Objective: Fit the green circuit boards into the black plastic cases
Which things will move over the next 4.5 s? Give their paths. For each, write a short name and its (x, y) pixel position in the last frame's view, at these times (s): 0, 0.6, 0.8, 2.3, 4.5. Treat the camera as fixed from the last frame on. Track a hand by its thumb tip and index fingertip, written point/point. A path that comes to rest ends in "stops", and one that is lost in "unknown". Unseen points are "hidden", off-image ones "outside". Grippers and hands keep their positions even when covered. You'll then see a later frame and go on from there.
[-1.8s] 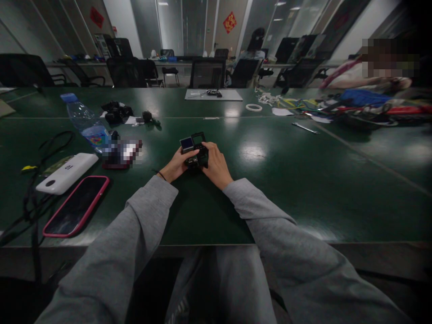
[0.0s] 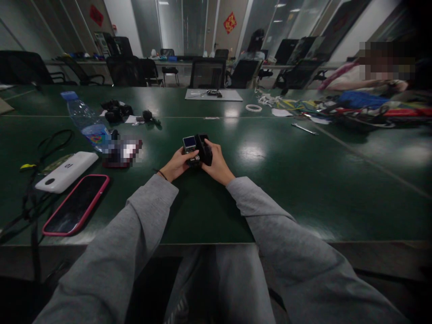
black plastic case: (204, 150) (205, 151) (208, 149) (377, 183) (377, 183)
left hand: (199, 152)/(196, 146) (198, 150)/(197, 147) (199, 151)/(199, 146) (190, 144)/(191, 144) (190, 134)/(208, 139)
right hand: (202, 163)/(204, 140) (201, 157)/(205, 145) (209, 151)/(210, 145) (315, 144)/(341, 129) unknown

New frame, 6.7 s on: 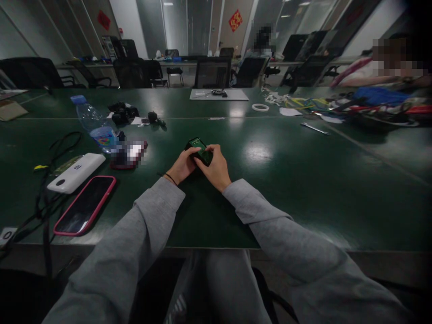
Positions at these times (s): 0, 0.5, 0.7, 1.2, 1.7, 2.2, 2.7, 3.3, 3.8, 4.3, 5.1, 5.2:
black plastic case: (198, 152) (195, 152) (198, 154) (199, 154) (205, 152) (207, 152) (208, 152) (205, 156) stops
right hand: (197, 159)/(205, 150) (204, 150)/(206, 151) (202, 152)/(203, 152) (203, 152)/(205, 149) (205, 156)/(210, 148) (208, 156)/(213, 147) (207, 156)/(214, 148) (208, 152)/(214, 148) (208, 152)/(212, 149) (206, 154)/(212, 148) stops

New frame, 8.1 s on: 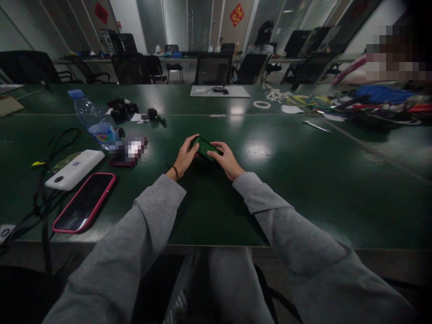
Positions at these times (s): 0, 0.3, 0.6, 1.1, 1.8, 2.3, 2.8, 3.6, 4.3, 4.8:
left hand: (199, 145)/(200, 135) (198, 144)/(199, 135) (196, 143)/(196, 134) (195, 141)/(193, 132) (198, 140)/(202, 147) (201, 145)/(200, 145) (203, 149)/(201, 145) (204, 156)/(203, 146) stops
right hand: (207, 152)/(211, 144) (206, 152)/(211, 144) (207, 149)/(210, 143) (208, 149)/(209, 146) (210, 159)/(201, 145) (202, 157)/(206, 144) (207, 150)/(209, 145) stops

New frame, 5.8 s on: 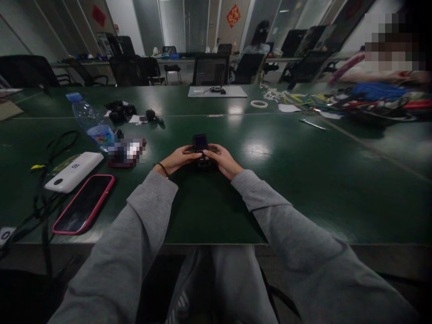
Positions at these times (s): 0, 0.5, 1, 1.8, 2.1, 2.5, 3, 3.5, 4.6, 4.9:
green circuit board with small screen: (202, 151) (201, 151) (201, 151) (201, 151) (196, 152) (194, 154) (193, 154) (193, 154) (194, 156) (194, 163)
black plastic case: (202, 151) (201, 151) (201, 151) (201, 151) (196, 153) (194, 155) (194, 155) (193, 154) (195, 153) (198, 149)
left hand: (201, 155)/(201, 147) (201, 155)/(201, 147) (201, 155)/(201, 147) (195, 142)/(202, 146) (182, 135)/(207, 145) (183, 137)/(205, 142) (183, 135)/(205, 144) (183, 136)/(205, 143) (184, 135)/(206, 144) (180, 136)/(205, 143)
right hand: (204, 151)/(206, 146) (204, 151)/(206, 146) (204, 151)/(206, 145) (204, 151)/(207, 145) (199, 152)/(201, 147) (197, 154)/(199, 149) (195, 156)/(198, 150) (189, 165)/(191, 145) (194, 164)/(196, 144) (201, 155)/(206, 138)

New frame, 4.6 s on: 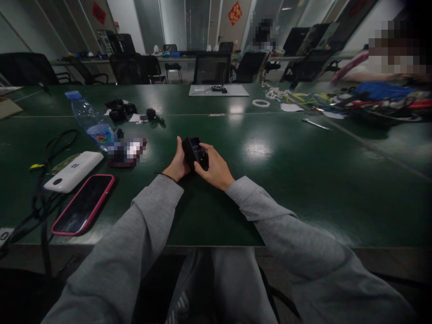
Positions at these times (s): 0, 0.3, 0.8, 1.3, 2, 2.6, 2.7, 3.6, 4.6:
green circuit board with small screen: (195, 156) (195, 164) (196, 162) (196, 159) (192, 156) (188, 151) stops
black plastic case: (196, 153) (199, 149) (201, 148) (204, 142) (205, 143) (200, 146) stops
left hand: (185, 134)/(208, 144) (181, 136)/(206, 143) (180, 138)/(204, 142) (181, 137)/(205, 141) (175, 139)/(198, 141) (173, 134)/(196, 138) (173, 134)/(196, 138) (188, 136)/(197, 136) (181, 132)/(195, 135)
right hand: (195, 164)/(198, 144) (202, 156)/(207, 138) (206, 151)/(208, 141) (210, 149)/(211, 139) (209, 149)/(210, 138) (202, 155)/(202, 141) (201, 156)/(202, 141) (198, 163)/(203, 138) (202, 160)/(200, 140)

